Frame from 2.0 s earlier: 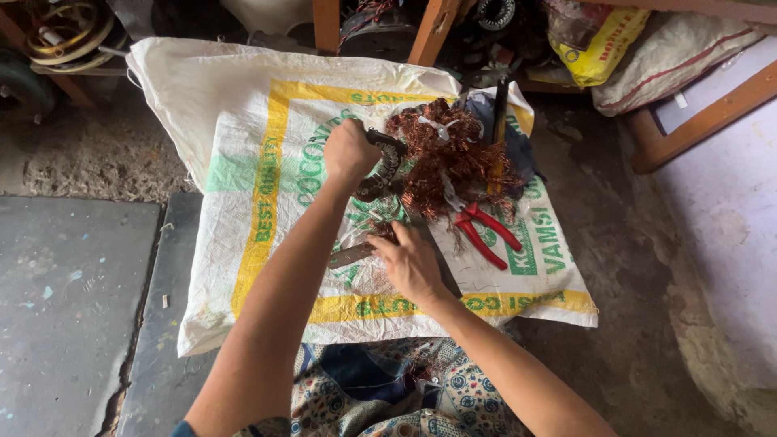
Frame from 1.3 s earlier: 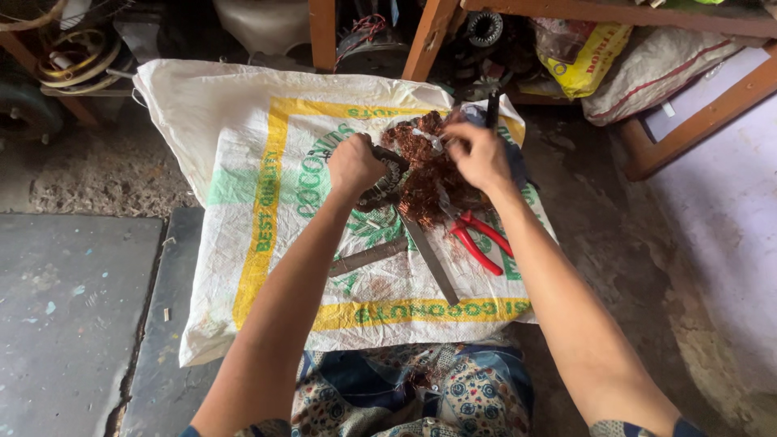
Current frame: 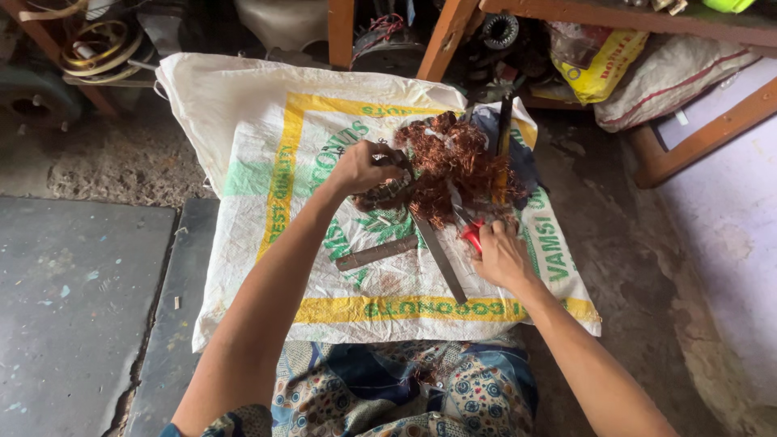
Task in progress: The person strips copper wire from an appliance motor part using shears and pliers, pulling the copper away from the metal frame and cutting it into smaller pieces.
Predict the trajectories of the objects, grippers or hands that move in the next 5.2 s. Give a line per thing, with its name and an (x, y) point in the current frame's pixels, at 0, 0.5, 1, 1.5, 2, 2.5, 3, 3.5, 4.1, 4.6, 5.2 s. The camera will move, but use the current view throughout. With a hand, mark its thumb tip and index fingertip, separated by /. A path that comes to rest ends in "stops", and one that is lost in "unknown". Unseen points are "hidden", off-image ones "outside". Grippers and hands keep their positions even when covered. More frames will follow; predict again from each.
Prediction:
ring-shaped motor stator with copper windings: (381, 180) (381, 185) (385, 195) (394, 197) stops
red-handled pliers: (475, 232) (459, 241) (443, 213) (466, 240) (449, 251) (450, 250) (450, 247) (442, 250) (457, 237) (458, 252) (448, 244)
left hand: (400, 174)/(399, 165) (405, 167)/(390, 167) (403, 174)/(392, 175) (414, 180)/(403, 175) (417, 176)/(390, 175) (417, 175)/(394, 176) (418, 174)/(399, 174) (411, 171)/(394, 176) (413, 172)/(395, 177) (417, 175)/(399, 176) (417, 177)/(392, 181)
right hand: (482, 255)/(487, 235) (466, 261)/(455, 255) (443, 226)/(436, 220) (474, 257)/(460, 248) (458, 268)/(443, 260) (452, 262)/(439, 254) (450, 259)/(445, 255) (448, 263)/(447, 259) (463, 269)/(472, 260) (460, 275)/(444, 260) (450, 259)/(438, 253)

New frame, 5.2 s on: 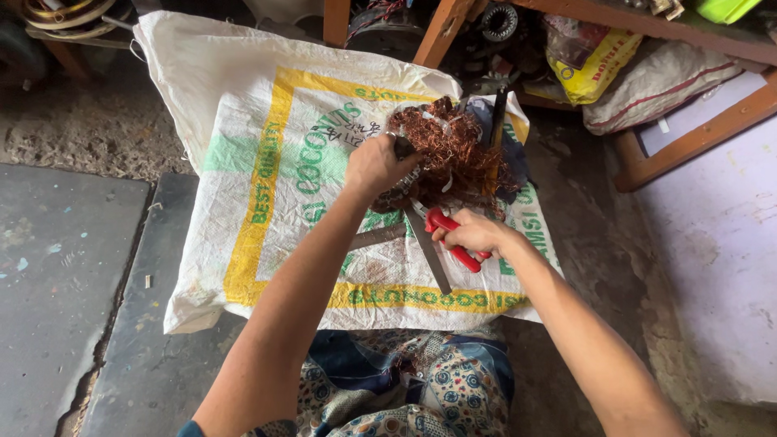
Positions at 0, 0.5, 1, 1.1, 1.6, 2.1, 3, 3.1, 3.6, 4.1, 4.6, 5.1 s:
left hand: (419, 160)/(392, 162) (417, 160)/(391, 157) (410, 157)/(389, 159) (411, 157)/(388, 158) (412, 157)/(387, 158) (415, 158)/(396, 164) (423, 166)/(396, 159) (423, 166)/(406, 160) (420, 160)/(399, 158) (425, 162)/(401, 157) (421, 164)/(394, 159) (399, 152)/(384, 154)
right hand: (445, 246)/(433, 239) (448, 247)/(435, 240) (445, 249)/(433, 239) (445, 247)/(432, 239) (443, 247)/(433, 242) (431, 241)/(438, 248) (433, 250)/(433, 248) (429, 250)/(435, 250) (445, 250)/(453, 252) (448, 254)/(445, 247) (436, 247)/(440, 247) (436, 246)/(447, 247)

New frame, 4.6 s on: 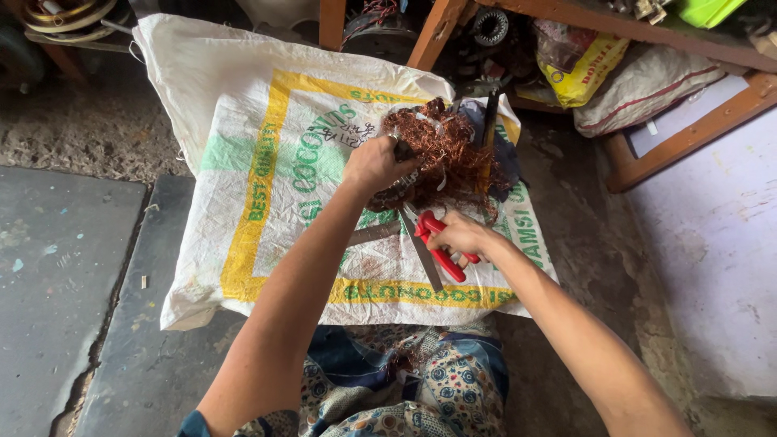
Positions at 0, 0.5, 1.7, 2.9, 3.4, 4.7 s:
red-handled pliers: (437, 237) (436, 232) (446, 221) (446, 243) (440, 232) (444, 225)
left hand: (419, 165)/(393, 160) (397, 154)/(383, 155) (389, 166)/(375, 161) (396, 171)/(383, 169) (394, 169)/(379, 162) (390, 167)/(376, 161)
right hand: (434, 246)/(438, 246) (433, 246)/(445, 246) (455, 241)/(453, 223) (451, 262)/(451, 261) (461, 252)/(460, 247) (451, 238)/(453, 224)

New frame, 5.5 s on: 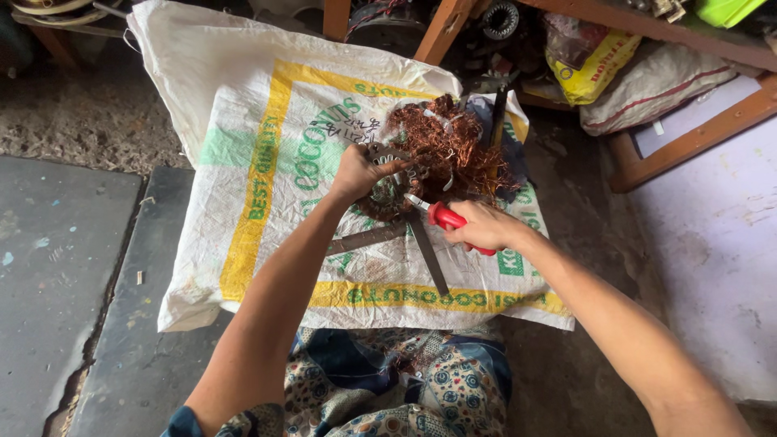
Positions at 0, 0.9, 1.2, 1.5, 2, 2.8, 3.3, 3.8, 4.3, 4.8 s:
red-handled pliers: (452, 221) (447, 223) (445, 223) (443, 222) (449, 220) (462, 191) (452, 195) (457, 206) (448, 221) (442, 222)
left hand: (403, 169)/(395, 164) (403, 166)/(386, 163) (404, 166)/(388, 160) (402, 160)/(389, 160) (399, 159)/(384, 153) (399, 160)/(383, 158) (397, 160)/(376, 158) (402, 159)/(367, 145) (402, 159)/(378, 153) (402, 161)/(383, 161)
right hand: (448, 238)/(452, 229) (429, 256)/(455, 240) (426, 256)/(454, 242) (426, 251)/(450, 243) (471, 240)/(462, 231) (485, 202)/(482, 186) (473, 207)/(477, 193) (481, 234)/(474, 225) (468, 252)/(464, 238) (458, 240)/(463, 235)

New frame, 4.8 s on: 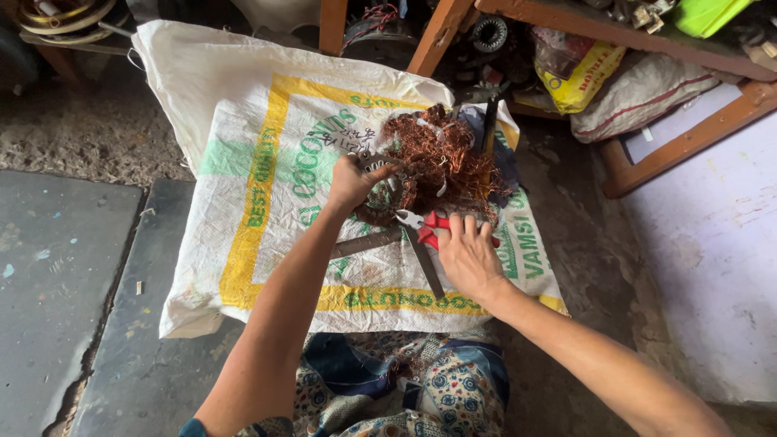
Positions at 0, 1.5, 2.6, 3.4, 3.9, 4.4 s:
red-handled pliers: (437, 229) (445, 216) (438, 224) (429, 221) stops
left hand: (397, 170)/(378, 170) (395, 171)/(378, 172) (393, 168)/(377, 172) (397, 171)/(356, 157) (395, 171)/(376, 175) (396, 172)/(373, 174)
right hand: (453, 246)/(458, 241) (440, 226)/(442, 223) (437, 253)/(444, 244) (433, 245)/(449, 243) (425, 233)/(450, 203) (420, 250)/(449, 231)

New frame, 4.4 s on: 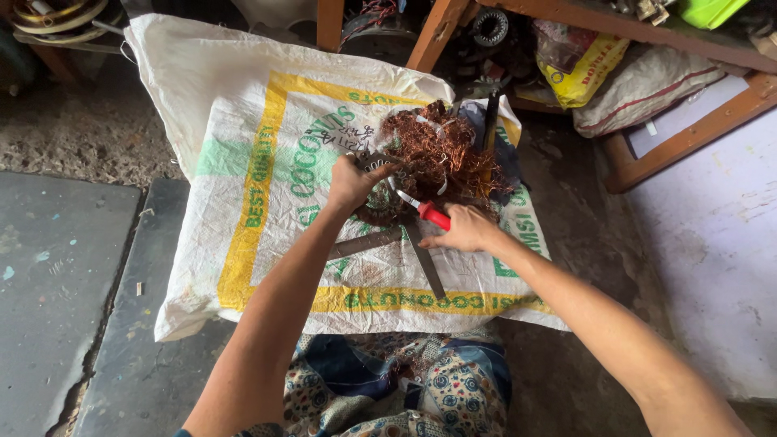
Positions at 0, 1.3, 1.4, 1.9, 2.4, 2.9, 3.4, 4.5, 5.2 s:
right hand: (421, 248)/(450, 229) (463, 239)/(455, 215) (455, 239)/(450, 226) (459, 234)/(451, 226) (451, 251)/(438, 240) (452, 243)/(447, 237) (446, 242)/(445, 236) (468, 234)/(468, 224) (453, 220)/(446, 221)

